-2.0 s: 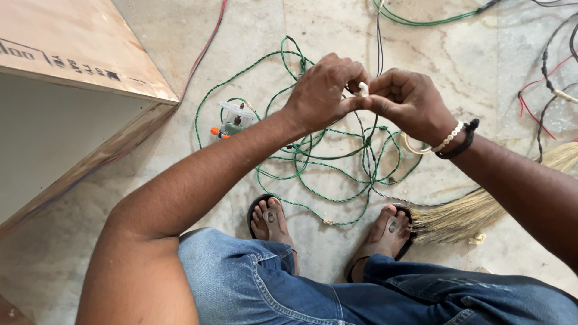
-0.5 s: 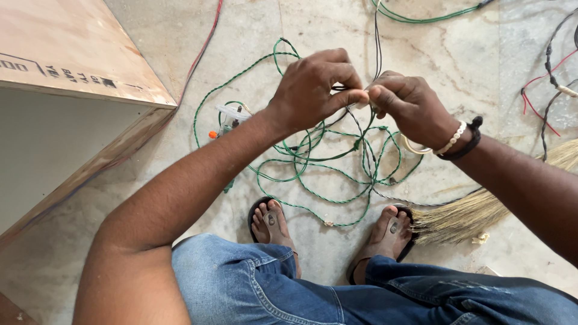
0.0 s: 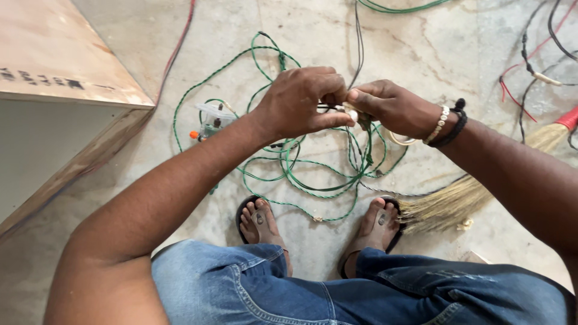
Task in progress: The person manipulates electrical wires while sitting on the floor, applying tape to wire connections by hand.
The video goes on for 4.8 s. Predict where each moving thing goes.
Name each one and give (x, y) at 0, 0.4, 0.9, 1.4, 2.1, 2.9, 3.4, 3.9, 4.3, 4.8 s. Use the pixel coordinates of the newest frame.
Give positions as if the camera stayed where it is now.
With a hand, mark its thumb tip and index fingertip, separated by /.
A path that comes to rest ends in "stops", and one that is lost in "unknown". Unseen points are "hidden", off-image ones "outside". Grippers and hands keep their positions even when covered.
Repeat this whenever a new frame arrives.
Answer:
roll of cream masking tape: (403, 134) (403, 134) (403, 134) (403, 134) (403, 134) (353, 96) (357, 83) (359, 83) (359, 83) (364, 81)
left hand: (349, 121)/(333, 101) (349, 91)/(337, 106) (344, 88)/(331, 100) (349, 114)/(339, 102) (345, 114)/(345, 102) (333, 107)/(337, 98) (327, 81)/(321, 75) (335, 94)/(328, 100) (330, 94)/(336, 104) (340, 93)/(339, 105)
right hand: (353, 94)/(356, 119) (352, 90)/(353, 116) (344, 104)/(351, 110) (357, 102)/(355, 113) (372, 131)/(381, 131) (349, 101)/(339, 94) (341, 103)/(340, 92) (342, 106)/(345, 93) (345, 105)/(348, 95) (345, 104)/(350, 96)

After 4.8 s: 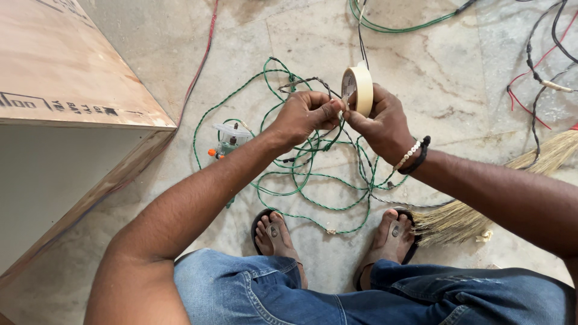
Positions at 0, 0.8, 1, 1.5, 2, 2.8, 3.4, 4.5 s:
roll of cream masking tape: (358, 90) (354, 100) (352, 108) (352, 118) (365, 113) (345, 115) (347, 117) (354, 121)
left hand: (340, 102)/(341, 114) (328, 93)/(332, 102) (330, 94)/(334, 97) (335, 104)/(329, 110) (323, 86)/(324, 80) (339, 110)/(332, 109) (338, 118)/(336, 86) (342, 108)/(344, 96)
right hand: (345, 113)/(350, 105) (355, 121)/(354, 116) (359, 129)/(360, 123) (357, 133)/(347, 104) (370, 119)/(361, 92) (351, 116)/(347, 114) (345, 104)/(349, 124) (345, 97)/(330, 87)

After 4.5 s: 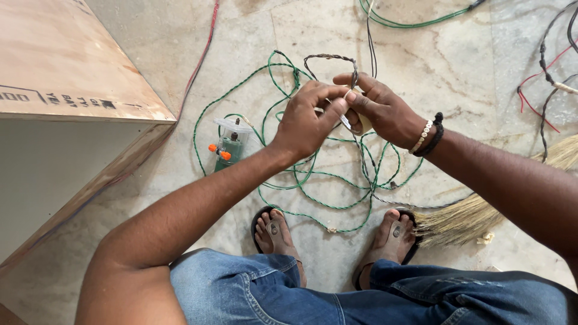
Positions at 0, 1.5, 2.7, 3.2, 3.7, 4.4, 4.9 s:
roll of cream masking tape: (358, 119) (345, 96) (344, 140) (339, 95) (336, 86) (338, 140) (341, 114)
tangled green and black twisted cord: (323, 162) (332, 164) (320, 168) (326, 171) (316, 165) (315, 168) (319, 174)
left hand: (345, 105)/(347, 92) (347, 131)/(351, 126) (345, 125)/(340, 122) (348, 133)/(344, 131) (331, 122)/(331, 124) (338, 128)/(334, 129) (341, 139)/(335, 139)
right hand: (348, 93)/(333, 83) (341, 93)/(352, 62) (361, 95)/(360, 95) (341, 74)/(345, 57) (348, 88)/(347, 59) (356, 107)/(355, 107) (336, 107)/(339, 86)

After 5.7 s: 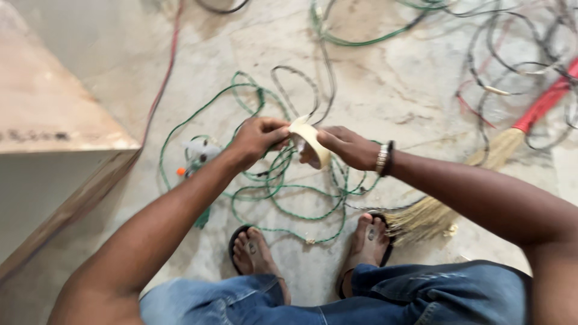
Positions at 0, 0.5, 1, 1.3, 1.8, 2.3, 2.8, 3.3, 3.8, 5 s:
roll of cream masking tape: (310, 146) (302, 136) (303, 154) (304, 164) (394, 123) (455, 96) stops
tangled green and black twisted cord: (287, 176) (262, 177) (263, 175) (260, 184) (276, 171) (283, 181) (276, 170) (287, 163) stops
thin black two-strand wire: (329, 72) (329, 72) (329, 72) (329, 72) (329, 72) (329, 72) (329, 72) (329, 72) (344, 60) (330, 109)
left hand: (288, 131)/(293, 131) (287, 137)/(280, 133) (287, 136)/(280, 133) (289, 129)/(280, 127) (207, 84)/(211, 88) (272, 107)/(274, 112) (110, 16)/(131, 54) (297, 265)/(286, 267) (295, 122)/(295, 114) outside
right hand: (317, 133)/(302, 147) (290, 149)/(290, 119) (287, 140)/(283, 135) (288, 137)/(279, 146) (386, 137)/(387, 128) (333, 140)/(327, 114) (338, 158)/(333, 157) (333, 131)/(314, 121) (348, 93)/(348, 89) outside

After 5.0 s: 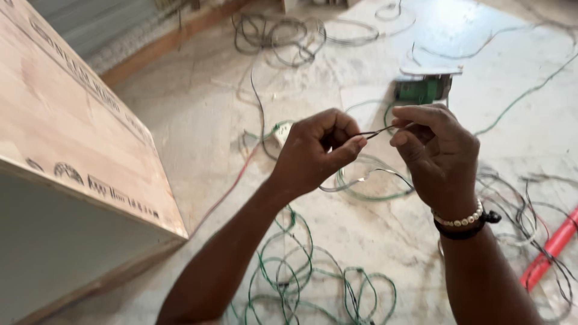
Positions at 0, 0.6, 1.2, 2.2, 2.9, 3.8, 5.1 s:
thin black two-strand wire: (366, 178) (355, 199) (355, 200) (348, 205) (313, 224) (298, 235) (325, 223)
smooth green power cable: (379, 196) (379, 196) (379, 196) (379, 196) (379, 196) (279, 119) (343, 135)
left hand: (362, 142)/(354, 141) (371, 137)/(372, 139) (378, 144)/(372, 140) (372, 139)/(373, 149) (235, 183)/(234, 192) (239, 205)/(239, 210) (317, 150)/(323, 151)
right hand: (394, 136)/(399, 118) (384, 142)/(390, 133) (389, 144)/(392, 139) (383, 138)/(388, 134) (333, 201)/(332, 200) (255, 154)/(252, 151) (327, 184)/(325, 184)

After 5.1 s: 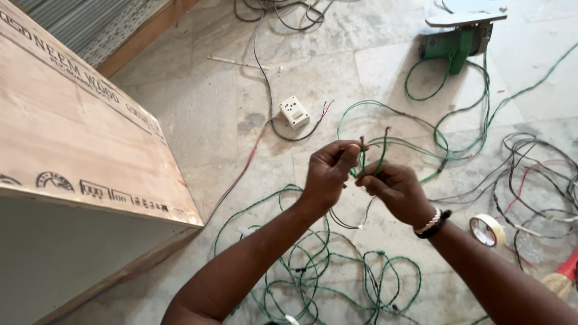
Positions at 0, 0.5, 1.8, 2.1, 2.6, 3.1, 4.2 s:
thin black two-strand wire: (359, 226) (385, 247) (365, 249) (367, 249) (361, 238) stops
smooth green power cable: (393, 140) (424, 156) (394, 152) (396, 152) (395, 155) (395, 153) (409, 151)
left hand: (355, 144)/(362, 144) (398, 180)/(403, 176) (396, 199)/(401, 210) (400, 200)/(402, 210) (405, 212)/(403, 218) (407, 220)/(408, 221) (394, 203)/(390, 199)
right hand: (363, 179)/(361, 178) (392, 211)/(384, 209) (412, 219)/(409, 202) (401, 219)/(405, 207) (419, 208)/(418, 200) (416, 220)/(416, 210) (411, 198)/(406, 197)

